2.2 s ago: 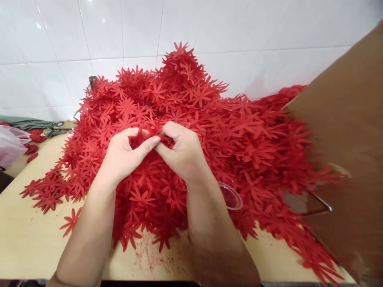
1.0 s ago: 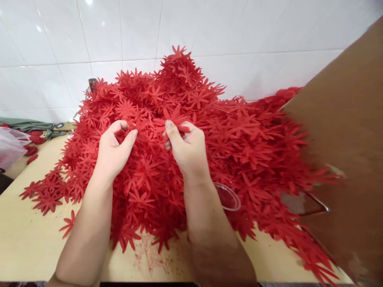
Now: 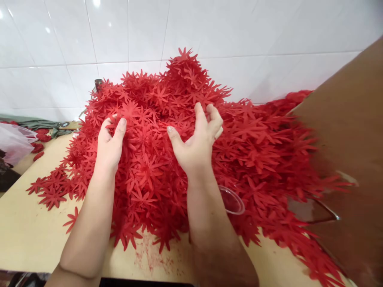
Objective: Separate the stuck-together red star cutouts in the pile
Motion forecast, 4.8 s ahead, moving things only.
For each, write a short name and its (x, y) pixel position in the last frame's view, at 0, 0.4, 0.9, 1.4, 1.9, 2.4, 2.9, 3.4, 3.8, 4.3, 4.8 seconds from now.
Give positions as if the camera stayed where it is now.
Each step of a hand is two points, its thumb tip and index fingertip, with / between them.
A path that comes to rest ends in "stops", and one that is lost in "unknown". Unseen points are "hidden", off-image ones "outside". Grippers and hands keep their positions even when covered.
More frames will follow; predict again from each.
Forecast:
red star cutout stack: hidden (142, 133) (160, 125) (154, 129) (156, 134) (144, 131) (147, 125) (162, 129) stops
left hand: (126, 119)/(121, 119) (132, 117)/(139, 121) (146, 127)/(144, 119) (153, 132)/(152, 130) (156, 133)/(151, 126) (147, 136)/(139, 130) (148, 132)/(146, 135) (152, 128)/(135, 144) (142, 129)/(130, 130) (138, 124)/(130, 131) (144, 128)/(131, 116)
right hand: (167, 128)/(189, 108) (139, 140)/(140, 136) (161, 126)/(158, 134) (154, 132)/(156, 130) (154, 130)/(158, 145) (147, 139)/(151, 141) (157, 132)/(158, 130) (171, 123)/(170, 132) (170, 124)/(176, 129) (171, 123)/(173, 128) (168, 123)/(173, 125)

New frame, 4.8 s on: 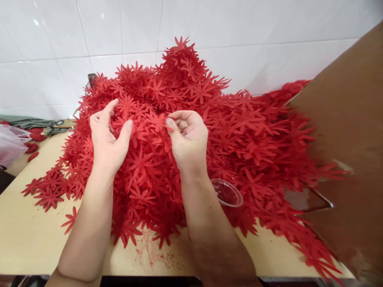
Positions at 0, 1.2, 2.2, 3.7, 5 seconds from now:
red star cutout stack: (160, 126) (186, 113) (176, 120) hidden hidden
red star cutout stack: hidden hidden hidden (140, 120) (174, 119)
left hand: (139, 124)/(126, 111) (133, 121)/(125, 112) (137, 118)/(129, 126) (141, 122)/(139, 115) (146, 127)/(137, 119)
right hand: (164, 118)/(170, 119) (188, 109)/(183, 131) (165, 125)/(173, 108) (139, 132)/(144, 119) (170, 116)/(170, 120)

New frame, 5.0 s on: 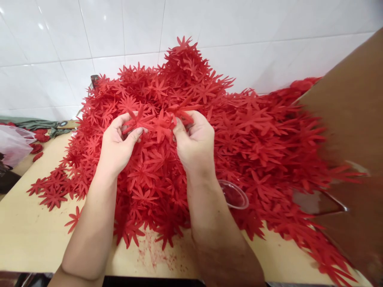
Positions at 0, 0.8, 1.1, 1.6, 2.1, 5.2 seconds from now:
red star cutout stack: (177, 119) (159, 121) (160, 125) (178, 110) (168, 121) hidden
left hand: (148, 128)/(139, 120) (152, 124)/(141, 141) (159, 125)/(144, 147) (148, 124)/(138, 124) (144, 129)/(138, 113) (15, 145)/(30, 162)

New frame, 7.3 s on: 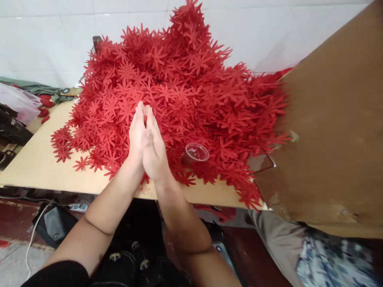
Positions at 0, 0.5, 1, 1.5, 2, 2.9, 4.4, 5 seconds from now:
red star cutout stack: hidden hidden hidden hidden hidden (170, 109) (159, 87) (151, 88)
left hand: (151, 117)/(154, 101) (198, 92)/(196, 77) unknown
right hand: (151, 130)/(143, 106) (235, 129)/(201, 90) (228, 134)/(188, 91) (216, 123)/(172, 88) unknown

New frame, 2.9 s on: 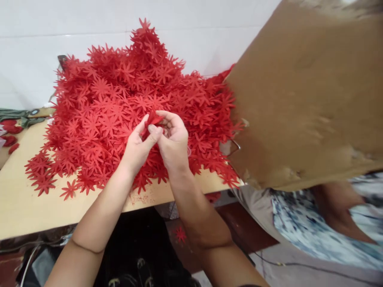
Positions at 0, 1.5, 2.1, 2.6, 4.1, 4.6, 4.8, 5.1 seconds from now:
red star cutout stack: (153, 120) (139, 102) (132, 104) (129, 104) (127, 102) (146, 101) (143, 96) (140, 95)
left hand: (161, 127)/(157, 116) (129, 97)/(132, 96) (128, 95)/(135, 92) (123, 98)/(130, 94) (119, 98)/(121, 96) (95, 76)/(85, 64) (113, 81)/(110, 71) (139, 99)/(138, 95)
right hand: (150, 125)/(156, 114) (132, 106)/(136, 106) (179, 148)/(187, 140) (178, 146)/(184, 143) (121, 107)/(129, 110) (137, 97)/(143, 104) (136, 93)/(142, 109) (137, 92)/(141, 109)

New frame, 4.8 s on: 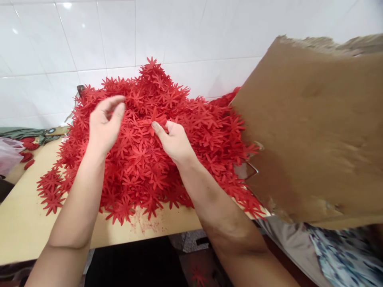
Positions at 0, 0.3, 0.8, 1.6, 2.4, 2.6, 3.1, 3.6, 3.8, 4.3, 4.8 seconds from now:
red star cutout stack: (156, 123) (154, 123) (160, 128) (159, 133) (157, 127) (159, 130) (158, 121) (172, 123) (174, 121) (167, 122) (155, 128)
left hand: (129, 111)/(127, 102) (152, 126)/(152, 122) (131, 114)/(128, 110) (130, 116)/(128, 110) (157, 129)/(154, 126) (148, 125)/(146, 128) (153, 123)/(142, 133) (161, 137)/(156, 135) (159, 138)/(156, 134) (152, 125)/(139, 139) (152, 127)/(144, 135)
right hand: (150, 122)/(155, 134) (152, 122)/(154, 134) (153, 125)/(159, 133) (148, 134)/(156, 134) (155, 132)/(152, 135) (158, 132)/(154, 138) (170, 119)/(165, 129) (164, 120)/(169, 129) (165, 117)/(170, 126) (167, 116)/(171, 133) (159, 125)/(165, 131)

